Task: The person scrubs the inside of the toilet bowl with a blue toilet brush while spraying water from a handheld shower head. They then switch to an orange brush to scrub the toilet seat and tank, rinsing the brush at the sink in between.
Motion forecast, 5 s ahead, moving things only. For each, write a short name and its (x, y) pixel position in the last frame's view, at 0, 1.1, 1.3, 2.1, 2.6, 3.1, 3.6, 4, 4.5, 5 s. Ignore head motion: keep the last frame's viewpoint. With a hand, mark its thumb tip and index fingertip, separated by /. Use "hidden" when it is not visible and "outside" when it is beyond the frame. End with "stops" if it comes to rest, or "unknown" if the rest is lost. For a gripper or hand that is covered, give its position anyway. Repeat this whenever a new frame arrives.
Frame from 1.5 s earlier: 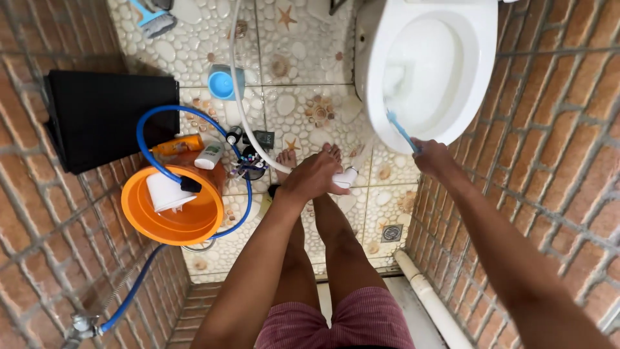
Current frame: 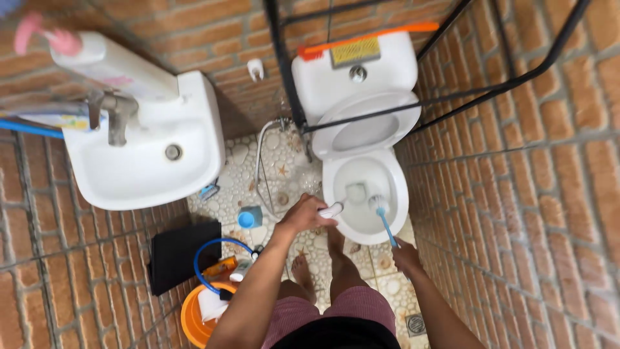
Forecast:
blue toilet brush: (385, 222) (396, 232) (393, 239) (402, 228) (443, 241) (448, 243) (433, 228) (348, 233) (248, 223) (235, 225)
white handheld sprayer: (330, 210) (253, 58) (251, 53) (249, 53) (249, 53) (249, 53) (249, 53) hidden hidden hidden
long orange brush: (366, 38) (366, 38) (366, 38) (366, 38) (360, 39) (388, 41) (406, 95) (267, 257) (253, 283) (240, 273)
yellow and grey scrub brush: (355, 51) (355, 51) (355, 51) (355, 51) (355, 51) (376, 61) (371, 158) (275, 285) (264, 296) (254, 289)
left hand: (340, 228)/(329, 223) (262, 63)/(259, 53) (263, 60)/(252, 49) (371, 109)/(370, 110) (326, 78)/(323, 47) (372, 87)/(356, 63) (369, 196)/(345, 187) (290, 305)/(285, 300) (280, 299)/(284, 306) (271, 299)/(272, 296)
right hand: (394, 248)/(394, 239) (404, 274)/(403, 263) (399, 279)/(398, 269) (408, 267)/(406, 255) (446, 284)/(443, 270) (454, 286)/(451, 271) (451, 265)/(445, 246) (376, 249)/(370, 237) (264, 226)/(265, 220) (240, 235)/(247, 236)

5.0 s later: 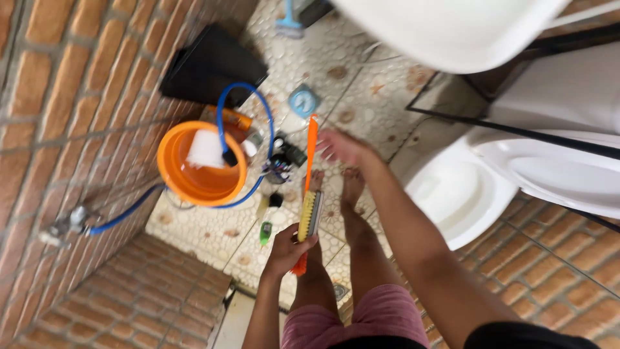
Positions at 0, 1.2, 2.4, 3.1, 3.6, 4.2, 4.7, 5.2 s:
long orange brush: (307, 186) (422, 122) (451, 101) (448, 94) (471, 99) stops
yellow and grey scrub brush: (310, 215) (328, 213) (339, 202) (334, 199) (341, 185) (373, 186) (551, 12) outside
left hand: (317, 239)/(311, 230) (320, 223)/(310, 203) (326, 201)/(333, 201) (321, 199)/(330, 202) (337, 188)/(334, 189) (362, 199)/(343, 165) (279, 199)/(291, 223) outside
right hand: (320, 134)/(318, 137) (431, 113)/(431, 120) (443, 97)/(441, 95) (447, 94)/(444, 93) (382, 132)/(379, 136) (376, 198)/(379, 178) (516, 49)/(573, 12) outside

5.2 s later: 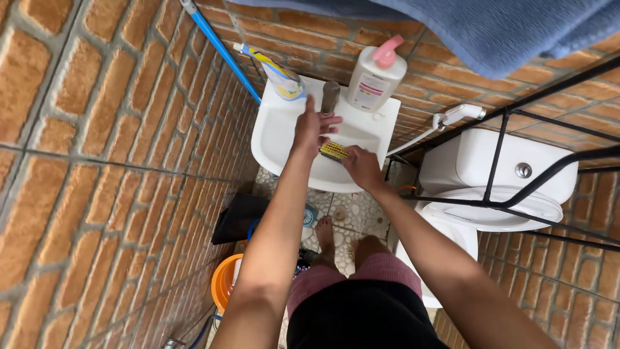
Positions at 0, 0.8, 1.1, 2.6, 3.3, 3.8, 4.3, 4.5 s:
white handheld sprayer: (463, 113) (463, 113) (463, 113) (463, 113) (463, 125) (424, 179) (435, 177) (434, 168)
left hand: (310, 95)/(335, 115) (314, 135)/(322, 139) (320, 136)/(332, 138) (323, 130)/(319, 138) (315, 103)/(300, 108) (308, 113)/(296, 122) stops
right hand: (347, 154)/(344, 149) (319, 142)/(315, 130) (311, 138)/(311, 128) (360, 113)/(346, 109) (445, 122)/(445, 123) (404, 174)/(409, 180) (408, 170)/(412, 181) (415, 162)/(412, 174)

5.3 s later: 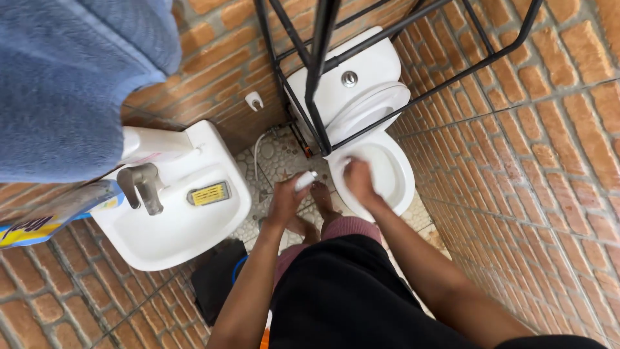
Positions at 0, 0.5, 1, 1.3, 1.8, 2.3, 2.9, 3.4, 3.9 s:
white handheld sprayer: (305, 180) (310, 196) (315, 194) (326, 187) (331, 223) (286, 259) (250, 256) (254, 249) (268, 244)
long orange brush: (306, 150) (306, 150) (306, 150) (306, 150) (306, 150) (306, 150) (306, 150) (306, 150) (282, 152)
white toilet seat and lid: (368, 114) (380, 149) (378, 184) (373, 179) stops
left hand: (313, 190)/(312, 183) (312, 209)/(307, 210) (314, 203)/(307, 204) (326, 202)/(317, 206) (332, 230)/(326, 223) (302, 250)/(295, 243) (276, 252)/(269, 246) (278, 249)/(273, 243) (290, 250)/(284, 242)
right hand: (342, 175)/(330, 164) (378, 160)/(380, 156) (396, 226)/(393, 218) (383, 220)/(392, 218) (384, 215)/(389, 218) (232, 198)/(222, 185) (227, 206)/(223, 195) (301, 172)/(300, 165) (291, 156)/(289, 148)

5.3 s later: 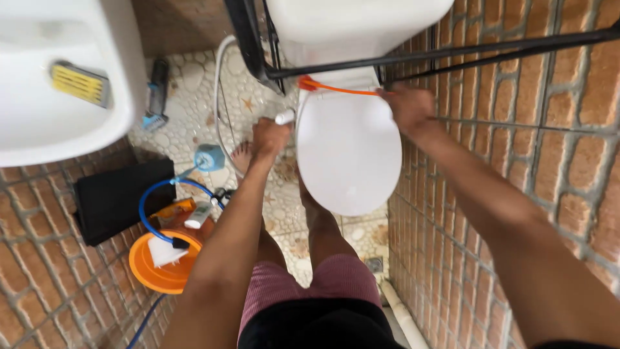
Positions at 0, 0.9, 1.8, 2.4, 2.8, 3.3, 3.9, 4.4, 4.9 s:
white handheld sprayer: (284, 117) (303, 114) (292, 121) (293, 143) (274, 177) (275, 168) (258, 131) (245, 118) (253, 107)
long orange brush: (356, 92) (370, 98) (351, 137) (350, 186) (342, 213) (370, 185) (331, 132) (323, 125) (296, 104)
left hand: (292, 129)/(284, 135) (308, 122)/(302, 129) (295, 136)/(286, 139) (292, 153)/(281, 154) (276, 186)/(265, 193) (281, 180)/(272, 184) (266, 145)/(262, 152) (251, 131)/(245, 142) (254, 119)/(249, 129)
right hand: (392, 99)/(396, 111) (405, 118)/(404, 126) (333, 180)/(340, 164) (314, 223)/(331, 205) (303, 247)/(304, 239) (338, 214)/(339, 206) (323, 160)/(324, 150) (306, 149)/(308, 141) (278, 193)/(293, 181)

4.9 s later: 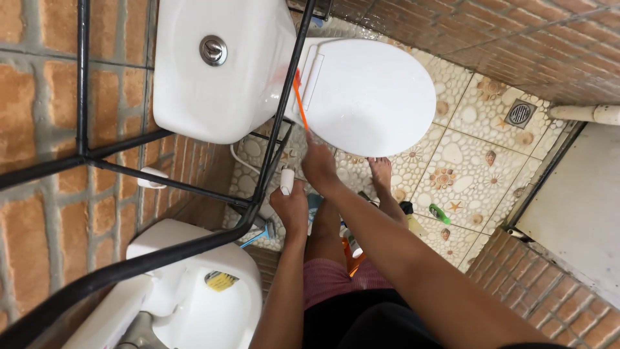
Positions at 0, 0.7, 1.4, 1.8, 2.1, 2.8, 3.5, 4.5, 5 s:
white handheld sprayer: (287, 181) (286, 174) (302, 184) (327, 193) (333, 200) (331, 190) (338, 179) (332, 186) (339, 172)
long orange brush: (304, 118) (315, 111) (351, 53) (338, 88) (324, 65) (327, 93) (350, 100) (320, 17) (314, 22)
left hand: (296, 184)/(303, 194) (296, 179)/(296, 183) (309, 182)/(316, 186) (331, 191)/(339, 195) (342, 202)/(345, 199) (338, 195)/(341, 192) (343, 180)/(345, 183) (339, 185)/(347, 193) (346, 173)/(353, 176)
right hand: (373, 176)/(370, 158) (313, 157)/(320, 123) (369, 46)/(381, 44) (342, 70)/(343, 75) (334, 42)/(352, 41) (349, 79)/(352, 68) (381, 104)/(366, 99) outside/(312, 9) outside

